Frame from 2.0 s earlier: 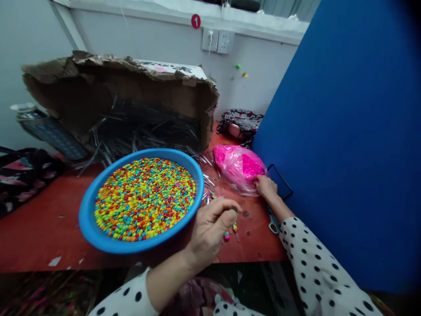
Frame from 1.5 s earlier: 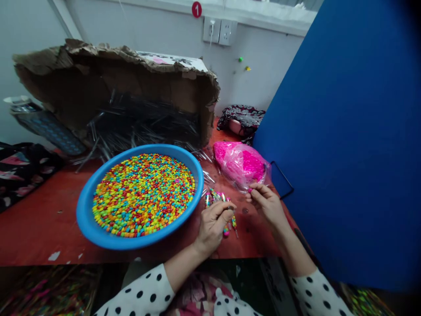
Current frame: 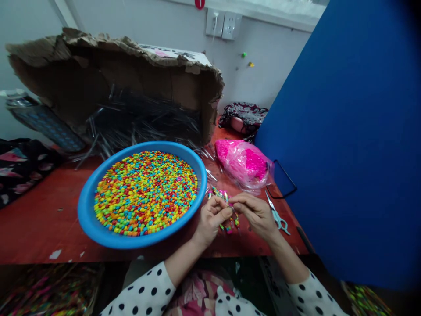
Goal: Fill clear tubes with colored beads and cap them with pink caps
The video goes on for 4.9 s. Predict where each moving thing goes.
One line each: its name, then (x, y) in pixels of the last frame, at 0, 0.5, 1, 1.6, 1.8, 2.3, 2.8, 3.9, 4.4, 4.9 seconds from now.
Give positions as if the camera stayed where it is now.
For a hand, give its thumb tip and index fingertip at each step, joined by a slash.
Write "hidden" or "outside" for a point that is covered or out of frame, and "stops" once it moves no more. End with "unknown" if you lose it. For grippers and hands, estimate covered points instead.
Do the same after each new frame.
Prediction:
scissors with light teal handles: (276, 216) (276, 216) (276, 216) (276, 216) (276, 216) (276, 216) (274, 210) (269, 224) (247, 219) (250, 215)
clear tube filled with colored beads: (224, 215) (225, 215) (224, 215) (224, 217) (223, 218) (228, 218) (227, 217) (225, 228) stops
left hand: (233, 209)/(225, 210) (231, 206)/(228, 206) (229, 205)/(227, 210) (228, 203)/(228, 209) (228, 204)/(229, 212) (234, 203)/(233, 208) (229, 204)/(233, 203) (226, 209)/(233, 213) (229, 216)/(232, 222) (229, 215)/(237, 220)
right hand: (235, 205)/(229, 203) (239, 201)/(233, 200) (235, 204)/(229, 201) (233, 210)/(230, 202) (233, 213)/(228, 208) (237, 201)/(236, 198) (275, 218)/(276, 214) (268, 234)/(264, 218) (262, 231)/(253, 211) (268, 217)/(259, 212)

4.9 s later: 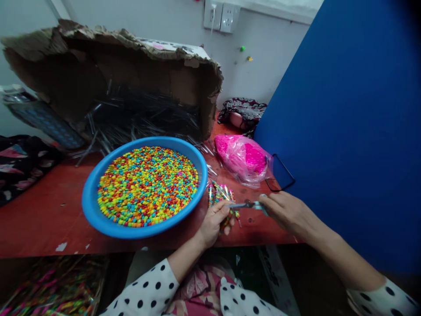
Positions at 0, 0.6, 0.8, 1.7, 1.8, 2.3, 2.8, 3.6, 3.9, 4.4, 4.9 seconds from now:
scissors with light teal handles: (249, 205) (248, 211) (248, 210) (265, 199) stops
clear tube filled with colored beads: (225, 221) (225, 222) (224, 222) (217, 217) stops
left hand: (230, 205)/(236, 210) (232, 207)/(232, 217) (231, 206)/(234, 217) (224, 208)/(224, 215) (222, 208)/(223, 217) (216, 205)/(217, 218) (216, 206)/(219, 216) (219, 204)/(222, 201) (218, 205)/(222, 202) (220, 208)/(224, 204) (220, 208)/(223, 204)
right hand: (267, 207)/(258, 203) (262, 220)/(254, 204) (261, 220)/(252, 204) (276, 203)/(276, 207) (274, 206)/(273, 206) (231, 184)/(230, 186) (257, 161)/(254, 160) (252, 158)/(247, 156) (252, 158)/(248, 156) (248, 163)/(246, 162) (249, 163)/(246, 163)

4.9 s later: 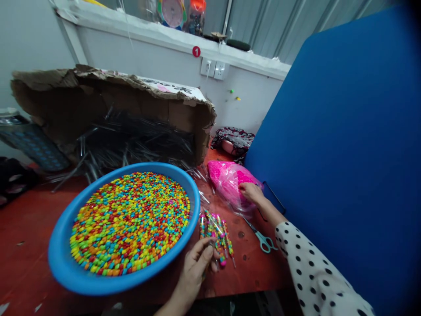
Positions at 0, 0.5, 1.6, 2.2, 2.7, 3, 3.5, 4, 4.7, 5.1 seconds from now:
clear tube filled with colored beads: (209, 256) (209, 248) (205, 253) (207, 254) (207, 256) (204, 260) (205, 258) (203, 262) (213, 255) (213, 260)
left hand: (214, 246)/(217, 240) (213, 242)/(215, 232) (210, 243)/(215, 249) (212, 242)/(216, 252) (212, 243)/(218, 250) (211, 243)/(215, 253) (211, 245)/(215, 254) (209, 243)/(211, 253) (216, 243)/(221, 251) (217, 243)/(224, 237)
right hand: (242, 190)/(239, 190) (242, 191)/(239, 187) (215, 244)/(210, 236) (216, 243)/(211, 233) (217, 244)/(209, 238) (214, 245)/(210, 235) (214, 248)/(207, 240) (214, 244)/(210, 236) (218, 239)/(216, 235) (231, 232)/(229, 230)

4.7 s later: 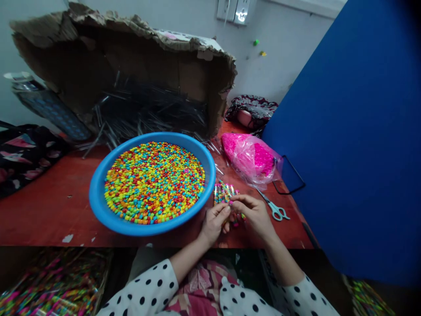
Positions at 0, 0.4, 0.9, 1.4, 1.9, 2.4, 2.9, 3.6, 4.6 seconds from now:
scissors with light teal handles: (272, 206) (272, 206) (271, 206) (257, 217) (252, 216) (255, 217) (275, 207) (278, 209) (278, 209)
clear tube filled with colored beads: (226, 217) (227, 221) (231, 224) (227, 222) (227, 223) (227, 222) stops
left hand: (230, 207)/(234, 215) (231, 208)/(237, 204) (236, 205)/(239, 201) (232, 208)/(234, 202) (235, 211)/(237, 207) (233, 210)/(235, 208) (229, 206)/(231, 203) (230, 208)/(233, 204) (232, 211)/(233, 207)
right hand: (232, 204)/(230, 201) (244, 200)/(242, 198) (281, 215)/(276, 208) (270, 232)/(265, 212) (267, 227)/(257, 211) (269, 226)/(257, 215) (286, 214)/(281, 213) (251, 205)/(245, 202) (237, 206)/(231, 201)

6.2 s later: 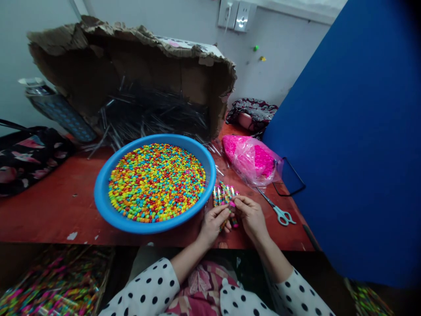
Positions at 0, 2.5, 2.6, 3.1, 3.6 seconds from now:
bunch of capped bead-filled tubes: (226, 200) (236, 189) (236, 188) (241, 188) (239, 210)
right hand: (234, 201)/(231, 201) (241, 205)/(235, 196) (242, 204)/(235, 195) (241, 202)/(238, 196) (249, 209)/(243, 206)

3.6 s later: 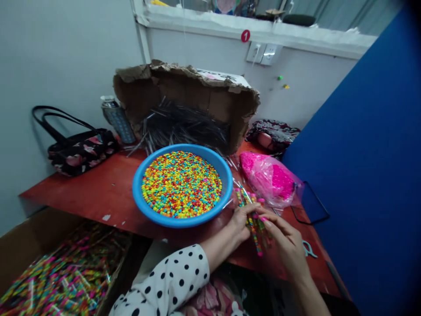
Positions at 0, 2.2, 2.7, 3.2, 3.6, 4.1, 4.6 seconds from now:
bunch of empty clear tubes: hidden (231, 170) (231, 165) (232, 165) (239, 161) (226, 158) (209, 153)
right hand: (263, 222)/(258, 219) (279, 176)/(279, 173) (223, 180)/(223, 171) (234, 173)/(234, 167) (245, 168)/(244, 161) (229, 165)/(227, 160) (212, 159)/(214, 157)

